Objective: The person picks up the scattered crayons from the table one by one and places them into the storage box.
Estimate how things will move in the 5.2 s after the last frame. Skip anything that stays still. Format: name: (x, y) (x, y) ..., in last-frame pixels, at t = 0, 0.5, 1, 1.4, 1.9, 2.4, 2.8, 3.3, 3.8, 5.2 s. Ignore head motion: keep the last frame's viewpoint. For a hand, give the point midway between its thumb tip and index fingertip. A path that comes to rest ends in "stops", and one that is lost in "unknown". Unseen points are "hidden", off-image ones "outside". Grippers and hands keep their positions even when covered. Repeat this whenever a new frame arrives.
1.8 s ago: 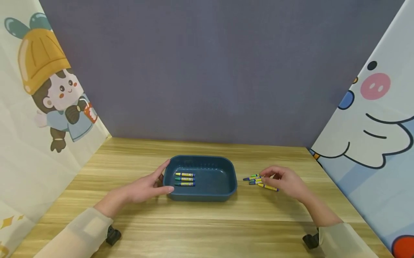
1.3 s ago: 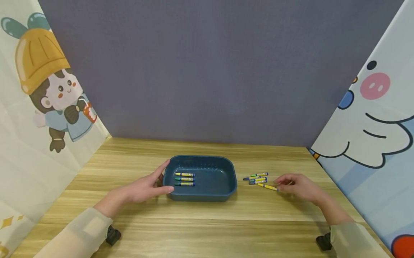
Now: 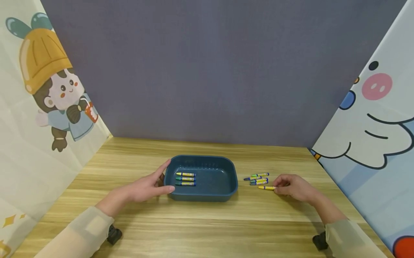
yellow crayon: (268, 188) (266, 188) (261, 180) (251, 175) (232, 172) (212, 174) (197, 180) (191, 185) (190, 187) (187, 189)
right hand: (277, 191) (274, 191) (268, 183) (259, 178) (240, 175) (218, 177) (204, 181) (196, 185) (197, 188) (196, 190)

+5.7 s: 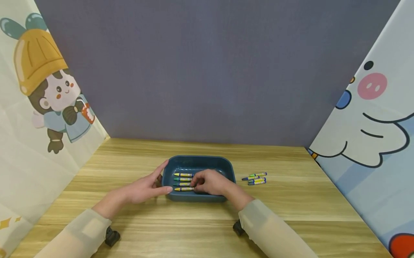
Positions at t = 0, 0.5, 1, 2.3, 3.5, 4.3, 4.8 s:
light green crayon: (258, 175) (258, 175) (258, 175) (258, 175) (258, 173) (261, 165) (241, 159)
right hand: (193, 190) (197, 181) (233, 166) (265, 173) (264, 175) (264, 166) (246, 162)

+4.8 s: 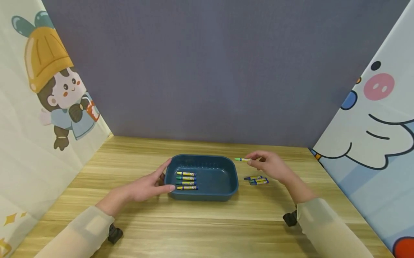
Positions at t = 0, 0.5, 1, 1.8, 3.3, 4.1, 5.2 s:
light green crayon: (244, 159) (221, 161) (207, 164) (206, 173) stops
right hand: (249, 162) (227, 162) (212, 165) (210, 173) (209, 176) (208, 165) (263, 168)

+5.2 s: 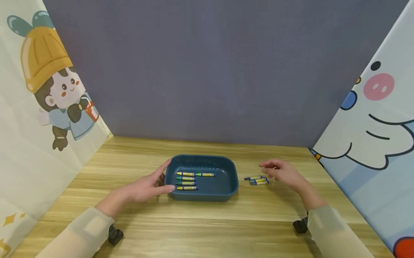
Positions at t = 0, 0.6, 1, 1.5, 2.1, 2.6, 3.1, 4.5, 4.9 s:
dark blue crayon: (254, 178) (254, 178) (254, 178) (254, 178) (255, 179) (256, 178) (256, 174) (222, 162) (210, 167)
right hand: (263, 168) (268, 173) (264, 175) (259, 177) (260, 180) (261, 180) (262, 175) (228, 163) (215, 168)

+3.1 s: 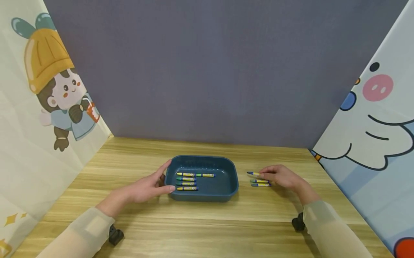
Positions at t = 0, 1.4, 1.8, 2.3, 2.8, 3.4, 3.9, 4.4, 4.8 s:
dark blue crayon: (256, 174) (222, 162) (210, 168) (207, 178) stops
right hand: (262, 176) (228, 164) (215, 168) (212, 177) (212, 181) (213, 181) (213, 181) (212, 176) (227, 166)

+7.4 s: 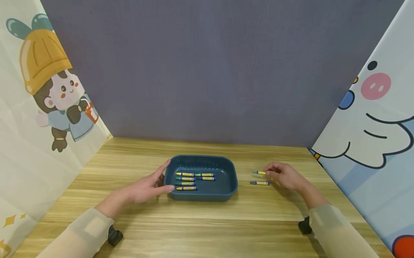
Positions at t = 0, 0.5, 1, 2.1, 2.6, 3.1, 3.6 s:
gray-green crayon: (261, 173) (250, 168) (236, 167) (207, 179) stops
right hand: (267, 173) (256, 168) (242, 167) (211, 177) (210, 183) stops

